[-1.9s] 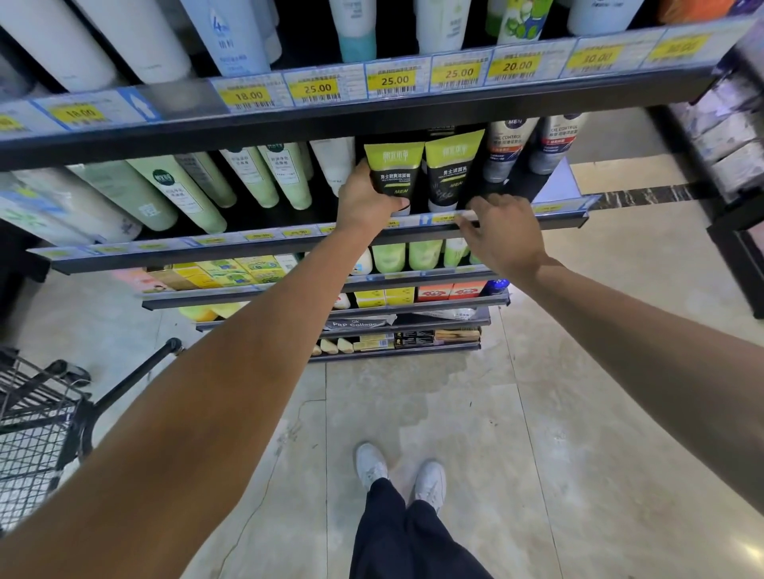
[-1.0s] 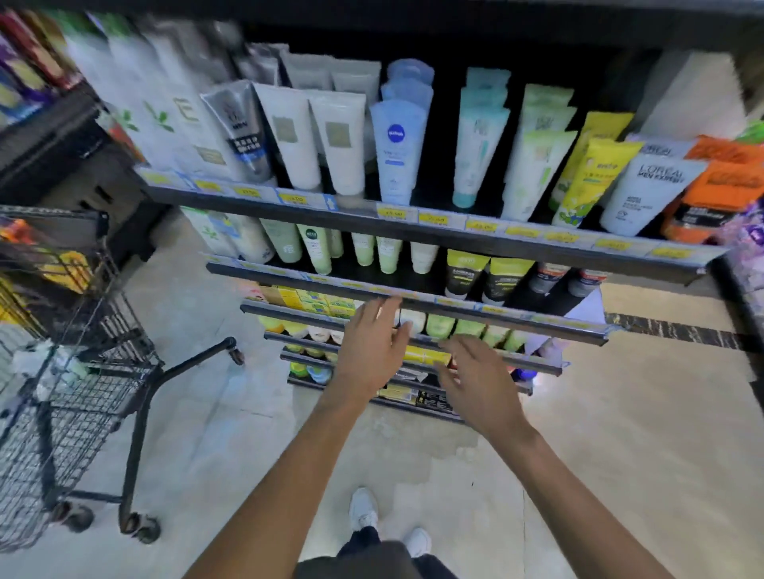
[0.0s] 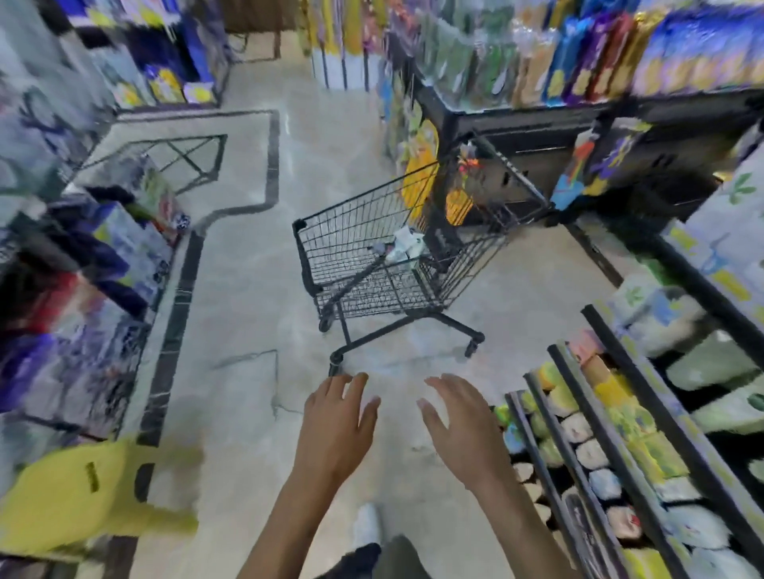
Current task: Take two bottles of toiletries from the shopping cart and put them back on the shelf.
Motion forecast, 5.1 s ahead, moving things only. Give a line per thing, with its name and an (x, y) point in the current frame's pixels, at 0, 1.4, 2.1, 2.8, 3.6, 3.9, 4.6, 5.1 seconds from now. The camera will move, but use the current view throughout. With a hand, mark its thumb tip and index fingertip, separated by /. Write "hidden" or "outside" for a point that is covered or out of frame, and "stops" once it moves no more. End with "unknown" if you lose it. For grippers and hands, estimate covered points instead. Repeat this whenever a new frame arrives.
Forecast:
pale green tube with round dark logo: (403, 247) (403, 247) (403, 247) (400, 240) (396, 155) (400, 159) (449, 215) (507, 332)
pale green tube with round dark logo: (417, 248) (417, 248) (417, 248) (411, 243) (418, 162) (430, 170) (474, 235) (527, 379)
left hand: (374, 400)/(365, 380) (375, 227)/(370, 227) (393, 246)/(393, 240) (398, 245)/(396, 245) (397, 163)/(403, 161) (399, 166)/(406, 164) (446, 220)/(456, 222) (501, 340)/(518, 342)
right hand: (424, 401)/(429, 382) (405, 204)/(407, 205) (409, 243)/(414, 247) (406, 251)/(413, 248) (413, 168)/(419, 164) (419, 177)/(430, 171) (455, 238)/(475, 235) (503, 374)/(532, 377)

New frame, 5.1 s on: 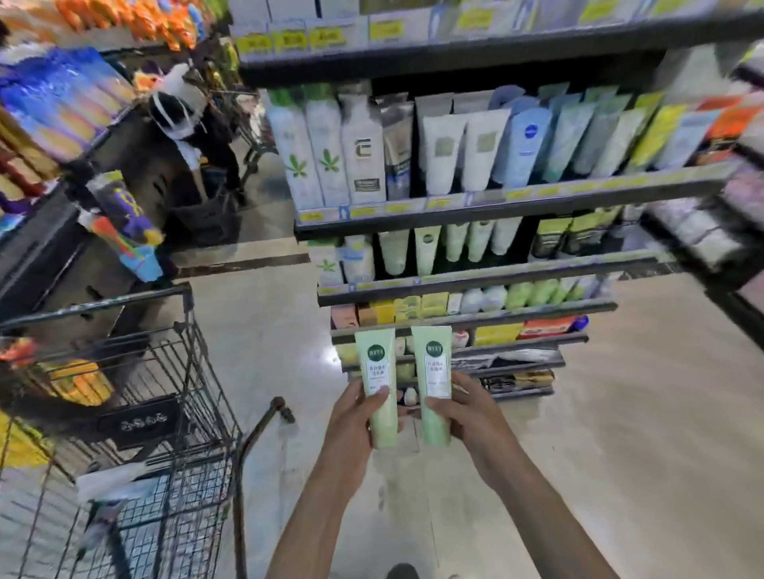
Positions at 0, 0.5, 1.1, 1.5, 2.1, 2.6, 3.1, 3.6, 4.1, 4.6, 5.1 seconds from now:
pale green tube with round dark logo: (378, 383) (479, 349) (477, 267) (471, 249) (467, 241) stops
pale green tube with round dark logo: (434, 381) (534, 358) (533, 278) (537, 265) (549, 269) (539, 271) (510, 240) (494, 242) (488, 241) (490, 242) (494, 240)
left hand: (387, 393)/(386, 376) (493, 367)/(481, 348) (491, 283)/(477, 272) (478, 252)/(467, 247) (473, 256)/(462, 249) (470, 261)/(452, 250) (436, 278)/(431, 272) (431, 275)/(427, 276) (431, 274)/(427, 278) (433, 274)/(427, 278) (441, 292)/(423, 285)
right hand: (426, 402)/(429, 375) (524, 375)/(525, 355) (524, 293)/(523, 282) (530, 278)/(527, 268) (541, 285)/(540, 275) (529, 286)/(531, 275) (501, 257)/(508, 242) (487, 255)/(491, 241) (482, 255)/(486, 242) (485, 256)/(490, 246) (500, 281)/(496, 272)

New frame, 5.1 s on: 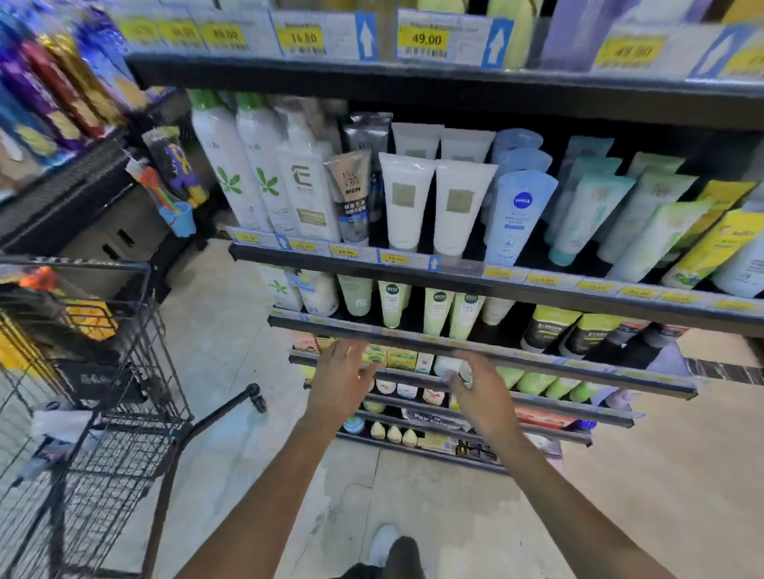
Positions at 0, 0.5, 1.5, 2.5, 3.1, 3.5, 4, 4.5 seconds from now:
light blue tube with teal cap: hidden hidden (75, 440) (75, 440) (75, 440) (50, 445) outside outside
white tube: (60, 424) (60, 424) (60, 424) (60, 424) (60, 424) (50, 420) outside outside
left hand: (377, 362)/(364, 344) (213, 531)/(192, 522) outside (20, 444)/(18, 455) (78, 440)/(76, 450) (51, 450)/(54, 449) outside outside
right hand: (448, 372)/(453, 356) (279, 503)/(272, 471) (29, 475)/(26, 462) (6, 412)/(15, 406) (51, 425)/(51, 417) (37, 423)/(40, 414) outside outside

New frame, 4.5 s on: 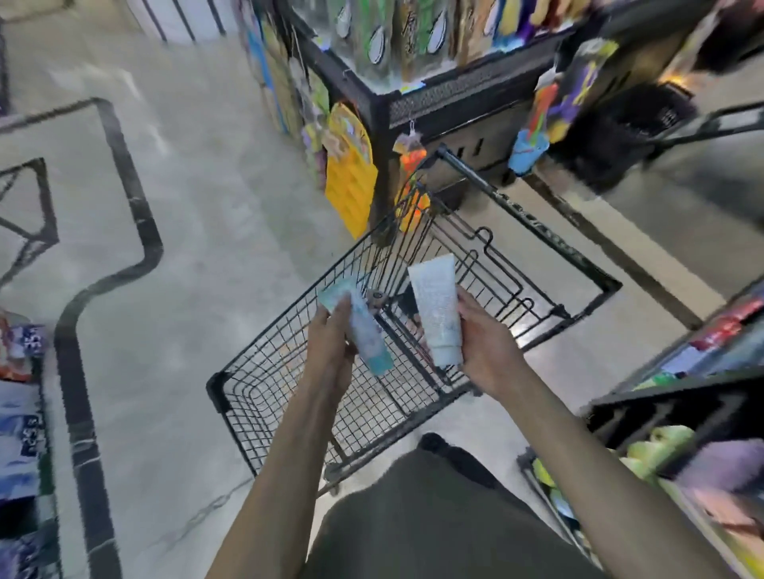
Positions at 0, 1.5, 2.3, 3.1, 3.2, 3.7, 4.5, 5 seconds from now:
light blue tube with teal cap: (357, 325) outside outside outside outside outside outside hidden
white tube: (437, 308) outside outside outside outside outside outside outside
left hand: (351, 299)/(351, 297) outside outside outside outside outside outside unknown
right hand: (451, 305)/(436, 287) outside outside outside outside outside outside unknown

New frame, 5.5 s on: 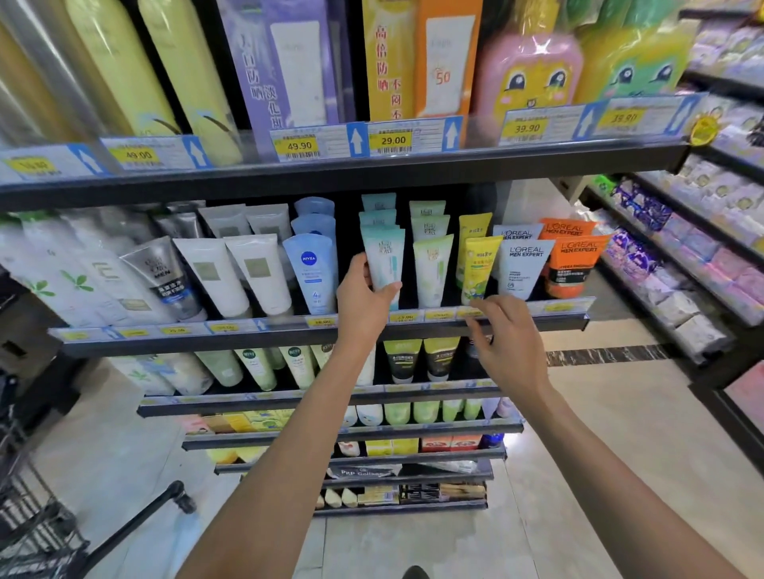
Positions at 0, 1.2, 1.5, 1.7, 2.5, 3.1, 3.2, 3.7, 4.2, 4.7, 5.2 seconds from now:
left hand: (397, 282)/(378, 257) (301, 477)/(279, 458) outside outside outside outside outside outside outside outside outside
right hand: (473, 320)/(477, 305) (361, 470)/(353, 442) outside/(171, 577) outside outside outside outside outside outside outside outside

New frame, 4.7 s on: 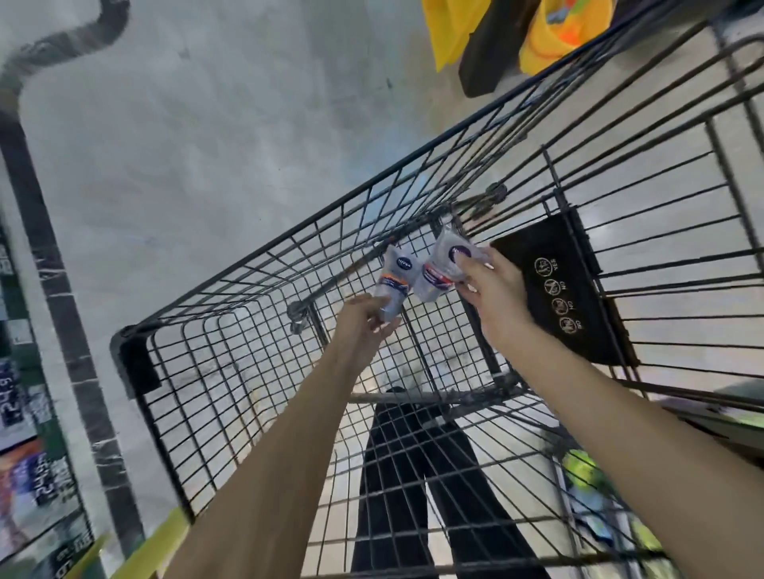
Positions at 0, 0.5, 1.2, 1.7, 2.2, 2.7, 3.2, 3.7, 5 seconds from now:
silver Nivea Men tube with orange stripe: (395, 281) (447, 373) hidden hidden hidden hidden outside outside outside
silver Nivea Men tube with red stripe: (445, 265) (557, 375) hidden hidden hidden hidden hidden hidden outside
left hand: (391, 307)/(387, 302) (459, 505)/(449, 373) unknown
right hand: (455, 258)/(458, 257) (560, 407)/(568, 333) unknown

